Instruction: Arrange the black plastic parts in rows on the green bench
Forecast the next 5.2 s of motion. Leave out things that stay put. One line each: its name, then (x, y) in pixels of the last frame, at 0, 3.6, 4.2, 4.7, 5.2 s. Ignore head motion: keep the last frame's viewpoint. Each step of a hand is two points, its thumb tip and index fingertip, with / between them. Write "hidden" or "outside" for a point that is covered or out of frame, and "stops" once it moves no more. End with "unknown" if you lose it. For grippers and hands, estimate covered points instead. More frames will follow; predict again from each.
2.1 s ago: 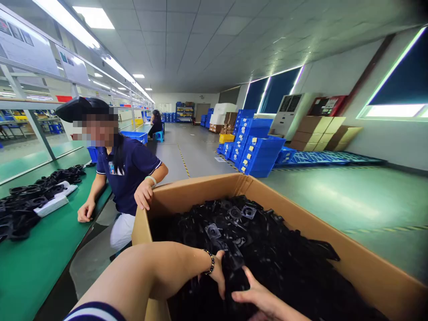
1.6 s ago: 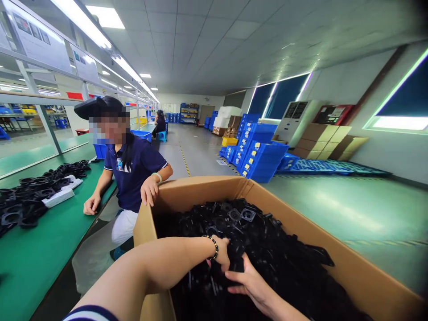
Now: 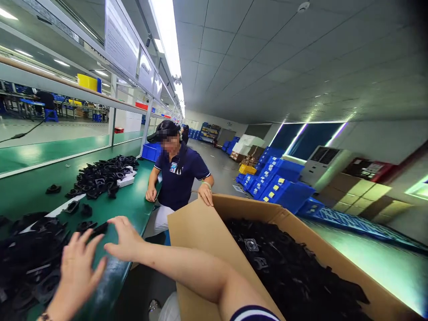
handful of black plastic parts: hidden hidden hidden (241, 246) (254, 231)
left hand: (100, 252)/(101, 238) (244, 239)/(239, 235) unknown
right hand: (103, 250)/(107, 222) (267, 282)/(262, 260) (255, 269)/(252, 257) (235, 246)/(233, 242) (249, 232)/(249, 225)

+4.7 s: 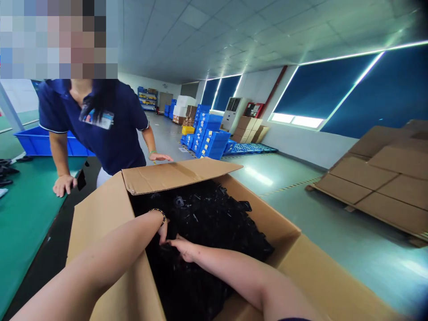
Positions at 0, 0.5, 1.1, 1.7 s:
handful of black plastic parts: (172, 236) (175, 222) outside hidden
right hand: (164, 244)/(166, 234) (171, 226)/(173, 212) outside unknown

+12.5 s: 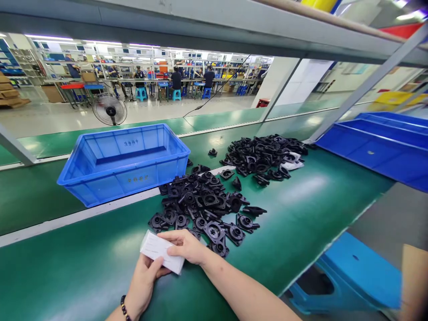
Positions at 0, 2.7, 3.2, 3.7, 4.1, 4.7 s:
white rectangular stack of labels: (163, 251) hidden hidden hidden (161, 252) (170, 265)
white packet in clear plastic wrap: (292, 165) (315, 186) (301, 179) (233, 214) (213, 234) (198, 240)
right hand: (168, 254)/(158, 237) (321, 189)/(326, 188) (303, 173)/(285, 174) (256, 197)/(224, 194) (212, 213)/(196, 222) (194, 215)/(179, 232)

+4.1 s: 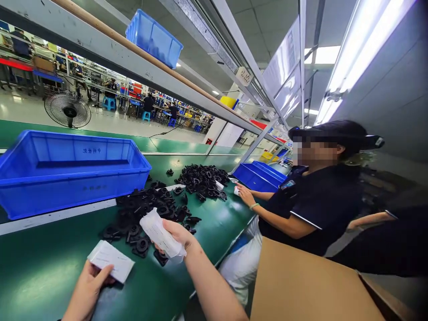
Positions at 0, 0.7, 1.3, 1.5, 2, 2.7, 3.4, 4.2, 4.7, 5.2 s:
white rectangular stack of labels: (112, 261) (120, 270) stops
white packet in clear plastic wrap: (163, 235) (150, 241) (142, 240) (142, 241) (141, 242) (139, 243) (137, 236) (137, 235) (138, 240) (139, 241)
left hand: (115, 262)/(109, 253) (116, 271)/(119, 250) stops
right hand: (164, 217)/(150, 227) (150, 219)/(134, 237) (145, 217)/(127, 236) (146, 216)/(127, 238) (147, 216)/(127, 237) (140, 259)/(130, 226) (141, 254)/(137, 215) (138, 254)/(135, 219) (140, 258)/(132, 224) (143, 254)/(130, 229)

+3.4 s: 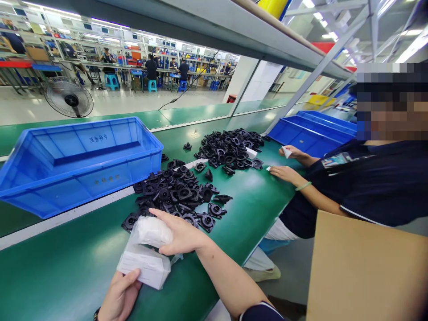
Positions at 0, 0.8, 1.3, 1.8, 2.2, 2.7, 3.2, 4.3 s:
white rectangular stack of labels: (144, 265) (144, 265) (145, 266) (145, 266) (145, 263) (145, 261) (145, 261) (94, 269)
left hand: (137, 266)/(138, 244) (138, 267)/(139, 244) (137, 267)/(139, 245) (138, 267)/(139, 245) (140, 264)/(140, 244) (143, 266)/(141, 245) (144, 268)/(144, 248) (99, 253)/(94, 260)
right hand: (163, 253)/(150, 210) (160, 253)/(150, 213) (162, 259)/(148, 218) (164, 256)/(146, 224) (162, 249)/(145, 227) (161, 245)/(145, 230) (160, 251)/(144, 229) (162, 263)/(147, 226)

